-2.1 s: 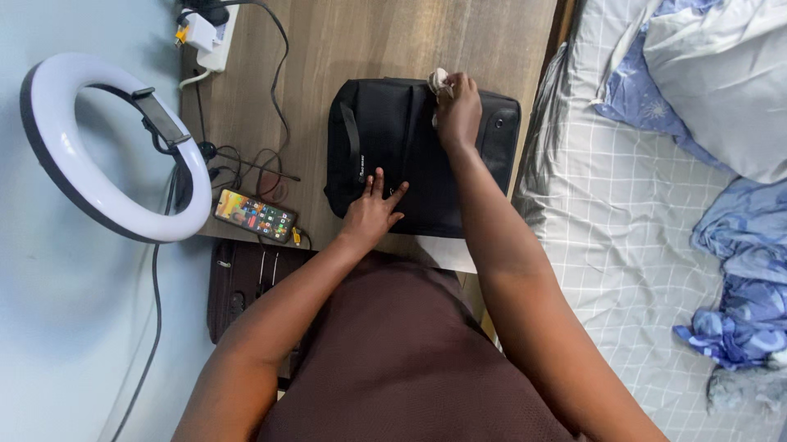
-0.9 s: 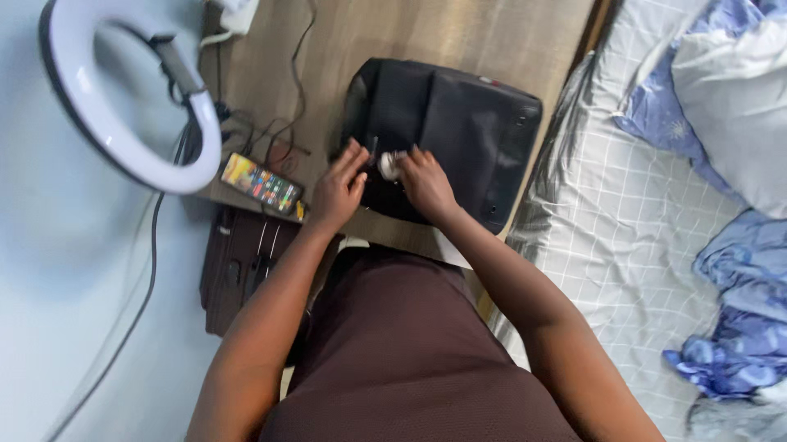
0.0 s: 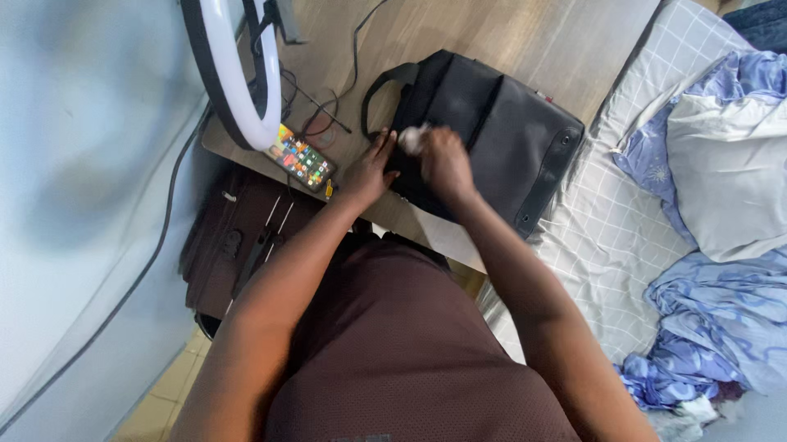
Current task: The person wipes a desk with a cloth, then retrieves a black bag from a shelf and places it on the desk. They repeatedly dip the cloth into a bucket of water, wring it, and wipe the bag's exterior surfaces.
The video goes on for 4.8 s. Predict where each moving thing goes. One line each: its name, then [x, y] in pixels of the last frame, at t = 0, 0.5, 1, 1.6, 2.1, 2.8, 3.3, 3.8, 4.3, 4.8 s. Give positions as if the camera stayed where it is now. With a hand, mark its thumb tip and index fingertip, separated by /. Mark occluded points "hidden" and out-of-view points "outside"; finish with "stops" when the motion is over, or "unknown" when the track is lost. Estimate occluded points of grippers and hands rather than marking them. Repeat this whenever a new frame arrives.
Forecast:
black bag: [480, 145] [480, 145] [480, 145] [483, 146] [477, 144] [513, 168] [563, 209] [558, 176] [551, 169] [547, 167]
small beige cloth: [413, 139] [407, 139] [417, 76] [386, 151] [521, 187] [566, 246] [651, 248] [660, 192] [656, 154] [606, 152]
left hand: [395, 176]/[391, 131] [396, 175]/[392, 131] [398, 176]/[387, 133] [388, 177]/[374, 160] [389, 171]/[371, 152] [423, 185]/[418, 193] [439, 193]/[432, 210] [462, 182]/[443, 168] [502, 188]/[528, 172] [496, 182]/[518, 168]
right hand: [434, 148]/[434, 137] [419, 146]/[418, 134] [439, 106]/[444, 100] [397, 161]/[394, 149] [540, 176]/[544, 178] [564, 248]/[578, 235] [661, 244]/[663, 225] [664, 186]/[670, 176] [668, 161]/[674, 147] [621, 154]/[618, 142]

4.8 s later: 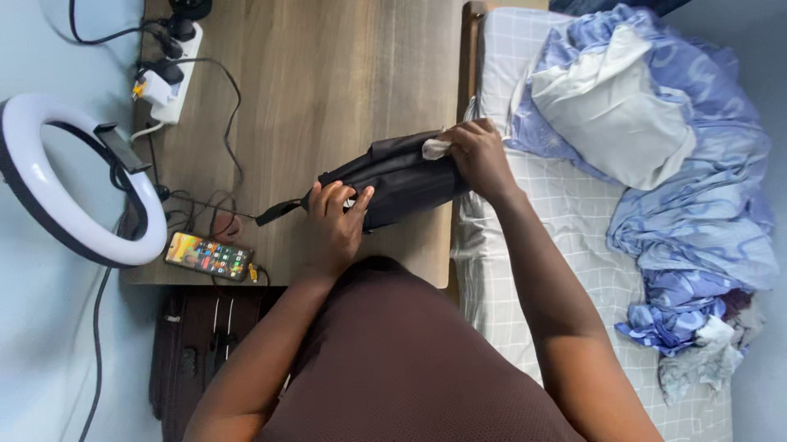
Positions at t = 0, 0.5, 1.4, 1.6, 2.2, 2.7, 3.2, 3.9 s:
black bag: [396, 179] [420, 164] [403, 173] [397, 176] [404, 177] stops
small beige cloth: [437, 149] [356, 168] [474, 122] [438, 136] [435, 146] [467, 134] [344, 183] [321, 193]
left hand: [359, 209]/[368, 190] [361, 202]/[362, 185] [362, 203]/[370, 180] [362, 201]/[370, 179] [363, 204]/[370, 186] [356, 224]/[351, 194] [353, 229]/[293, 180] [345, 225]/[288, 184]
right hand: [448, 145]/[440, 138] [370, 181]/[363, 165] [490, 127]/[486, 112] [452, 139]/[447, 121] [441, 150]/[439, 141] [487, 126]/[485, 111] [358, 202]/[347, 187] [340, 190]/[332, 186]

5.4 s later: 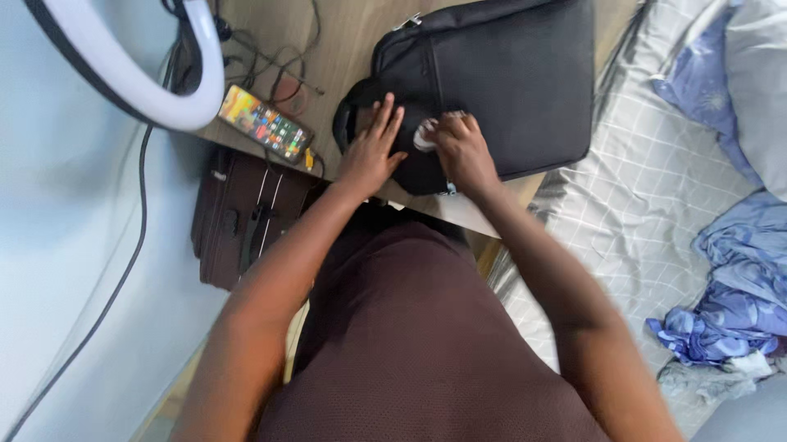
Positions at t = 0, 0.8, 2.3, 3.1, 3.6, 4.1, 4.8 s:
small beige cloth: [425, 134] [415, 85] [400, 56] [433, 142] [412, 137] [405, 110] [434, 156]
left hand: [406, 154]/[404, 102] [406, 151]/[395, 99] [405, 149]/[392, 98] [409, 151]/[392, 98] [412, 167]/[391, 97] [404, 172]/[388, 100] [428, 169]/[415, 158]
right hand: [440, 140]/[429, 131] [430, 87]/[424, 80] [416, 66]/[413, 50] [445, 146]/[442, 134] [426, 142]/[425, 135] [414, 126]/[412, 114] [460, 141]/[451, 134]

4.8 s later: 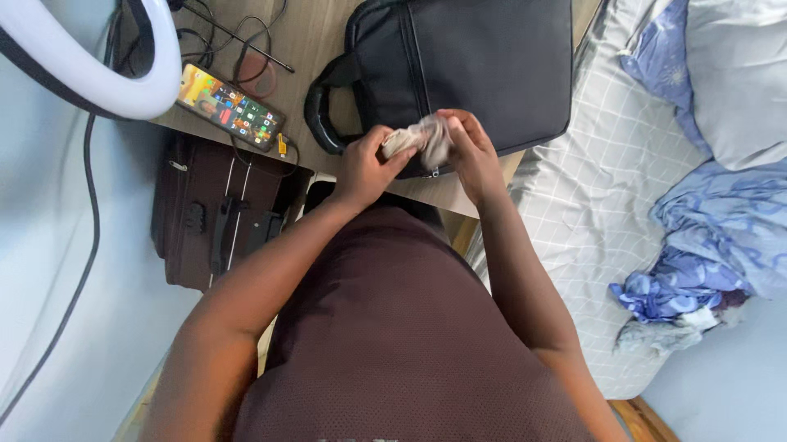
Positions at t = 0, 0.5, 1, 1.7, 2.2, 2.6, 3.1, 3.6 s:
small beige cloth: [419, 140] [464, 54] [399, 162] [397, 125] outside [408, 73] outside outside
left hand: [414, 154]/[400, 143] [404, 159]/[402, 114] [365, 165]/[379, 133] [370, 177]/[371, 136] [376, 171]/[375, 132] [383, 168]/[387, 130] stops
right hand: [446, 124]/[436, 117] [441, 75]/[470, 43] [409, 164]/[390, 157] [417, 118]/[414, 103] [460, 6]/outside [427, 84]/[414, 67] [397, 23]/[381, 2] outside

